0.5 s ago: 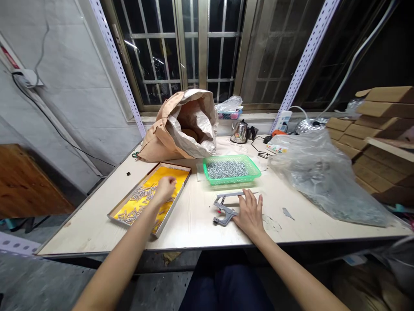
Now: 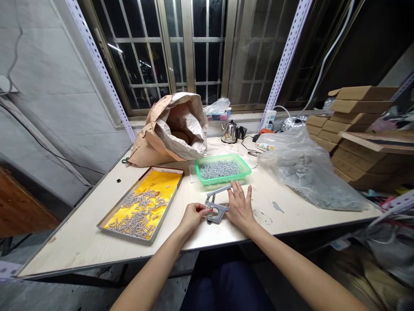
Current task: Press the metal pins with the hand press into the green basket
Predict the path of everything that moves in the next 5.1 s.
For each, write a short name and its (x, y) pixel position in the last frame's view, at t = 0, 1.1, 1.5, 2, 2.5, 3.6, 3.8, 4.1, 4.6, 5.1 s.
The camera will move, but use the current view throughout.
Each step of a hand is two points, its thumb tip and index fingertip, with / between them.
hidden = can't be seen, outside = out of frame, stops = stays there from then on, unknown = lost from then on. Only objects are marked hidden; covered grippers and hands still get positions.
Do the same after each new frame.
grey metal hand press pliers: (219, 208) (218, 210) (217, 206) (209, 202) (209, 200) (210, 206) (211, 205) (214, 205) (213, 199) (210, 200)
small metal pin: (210, 212) (208, 215) (205, 210) (200, 208) (197, 204) hidden hidden hidden hidden hidden
small metal pin: hidden hidden hidden hidden hidden hidden hidden (165, 189) (191, 199) (201, 206)
left hand: (212, 209)/(209, 210) (212, 215)/(209, 217) (206, 204)/(205, 211) (201, 198)/(203, 209) (197, 202)/(197, 206) (152, 183)/(148, 185) (149, 182)/(149, 183) (164, 189)/(167, 187) (194, 200)/(191, 193) (202, 205)/(192, 192)
right hand: (227, 205)/(228, 189) (225, 207)/(228, 191) (225, 203)/(227, 194) (216, 199)/(216, 194) (215, 195)/(217, 186) (218, 200)/(216, 193) (218, 200)/(216, 192) (219, 203)/(218, 193) (217, 198)/(220, 185) (216, 195)/(217, 183)

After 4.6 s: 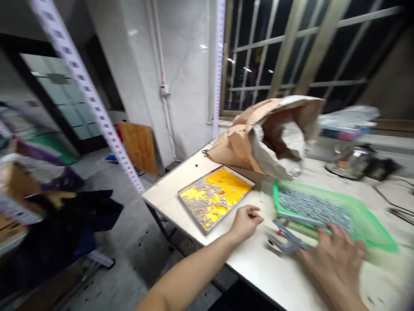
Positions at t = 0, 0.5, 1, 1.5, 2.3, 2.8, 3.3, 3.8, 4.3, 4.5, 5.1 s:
grey metal hand press pliers: (292, 238) (288, 236) (287, 238) (287, 233) (284, 234) (288, 236) (283, 238) stops
small metal pin: (261, 218) (271, 234) (270, 236) (264, 221) (273, 234) (261, 201) hidden hidden hidden hidden hidden
left hand: (264, 221)/(262, 212) (273, 235)/(264, 211) (275, 239)/(266, 214) (268, 216)/(260, 206) (276, 236)/(272, 238) (269, 200)/(269, 202) (220, 184)/(219, 184) (221, 184)/(222, 181) unknown
right hand: (302, 242)/(313, 228) (302, 238)/(310, 223) (298, 238)/(308, 223) (300, 242)/(299, 240) (294, 232)/(304, 229) (299, 240)/(305, 226) (295, 244)/(301, 230) (294, 243)/(300, 230) (295, 244)/(300, 230) (294, 242)/(299, 229) (293, 241)/(302, 227)

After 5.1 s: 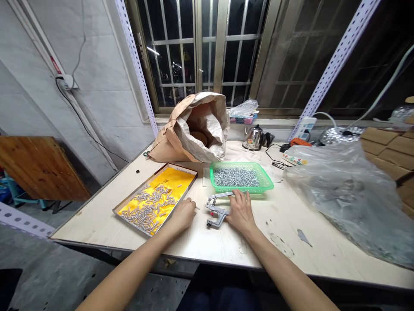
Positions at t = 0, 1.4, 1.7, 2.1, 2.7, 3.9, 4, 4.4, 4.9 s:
small metal pin: (196, 208) (204, 208) (208, 206) (211, 212) (211, 212) (211, 211) (211, 211) (206, 189) hidden
left hand: (192, 211)/(195, 211) (204, 210)/(205, 211) (210, 204)/(208, 206) (217, 213)/(213, 213) (217, 214)/(212, 215) (215, 211)/(209, 216) (215, 211)/(209, 215) (209, 188)/(207, 192) (179, 178)/(180, 179)

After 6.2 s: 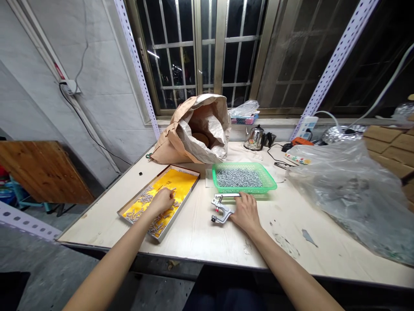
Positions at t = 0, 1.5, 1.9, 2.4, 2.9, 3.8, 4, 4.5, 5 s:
grey metal hand press pliers: (224, 209) (223, 211) (223, 212) (221, 213) (222, 213) (221, 209) (221, 212) (234, 221) (233, 222)
small metal pin: (173, 191) (213, 216) (212, 217) (211, 217) (212, 217) (208, 213) (212, 216) (223, 176) hidden
left hand: (171, 199)/(171, 200) (215, 216)/(210, 199) (215, 218)/(210, 198) (214, 219)/(210, 198) (217, 218)/(211, 198) (208, 205)/(207, 213) (217, 218)/(212, 223) (222, 179)/(220, 176) (160, 206)/(164, 206)
right hand: (230, 209)/(234, 199) (231, 210)/(233, 193) (230, 210)/(233, 193) (229, 210)/(232, 193) (230, 211)/(233, 194) (227, 210)/(230, 207) (229, 210)/(232, 204) (244, 226)/(248, 213) (242, 226)/(245, 215)

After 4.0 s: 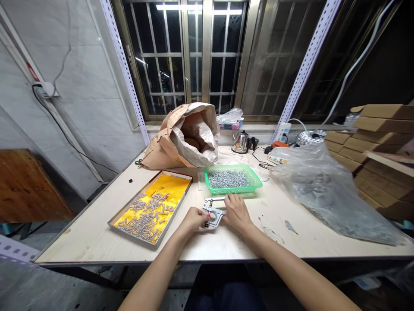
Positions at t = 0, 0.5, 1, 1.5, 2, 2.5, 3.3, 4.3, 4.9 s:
grey metal hand press pliers: (216, 213) (228, 220) (227, 221) (227, 221) (221, 219) (220, 221) (220, 223) (217, 213) (230, 221)
small metal pin: (208, 217) (216, 178) hidden hidden hidden hidden hidden hidden hidden
small metal pin: hidden hidden hidden (160, 200) (211, 221) (212, 227) (211, 229) (209, 219) hidden
left hand: (213, 218)/(209, 223) (216, 181)/(213, 179) (155, 212)/(160, 212) (157, 211)/(162, 209) (213, 219)/(210, 221) (216, 231)/(210, 230) (216, 233)/(213, 234) (214, 219)/(211, 223) (197, 187)/(198, 186)
right hand: (223, 209)/(225, 204) (237, 224)/(240, 211) (235, 224)/(238, 214) (235, 224)/(238, 212) (229, 219)/(231, 202) (226, 220)/(229, 201) (227, 221)/(229, 203) (223, 210)/(227, 203) (237, 221)/(241, 210)

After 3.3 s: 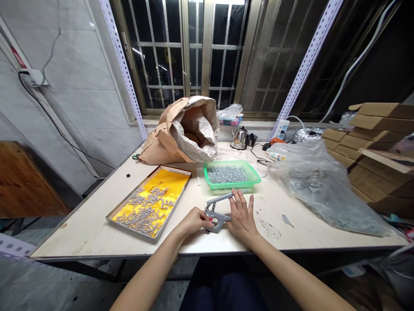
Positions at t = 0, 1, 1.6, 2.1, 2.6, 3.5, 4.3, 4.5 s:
grey metal hand press pliers: (219, 217) (216, 208) (228, 215) (227, 213) (224, 215) (223, 217) stops
small metal pin: (211, 223) (209, 213) hidden hidden hidden hidden hidden hidden
small metal pin: hidden hidden hidden (158, 202) (211, 218) (213, 222) (213, 225) (212, 226)
left hand: (215, 226)/(212, 228) (213, 213)/(211, 217) (197, 181)/(198, 181) (156, 214)/(158, 214) (212, 215)/(202, 201) (214, 222)/(207, 197) (214, 228)/(210, 198) (216, 229)/(208, 200)
right hand: (226, 215)/(228, 198) (223, 205)/(227, 198) (236, 215)/(240, 204) (235, 214)/(238, 204) (231, 213)/(234, 198) (233, 217)/(233, 199) (232, 217)/(234, 200) (232, 215)/(232, 203)

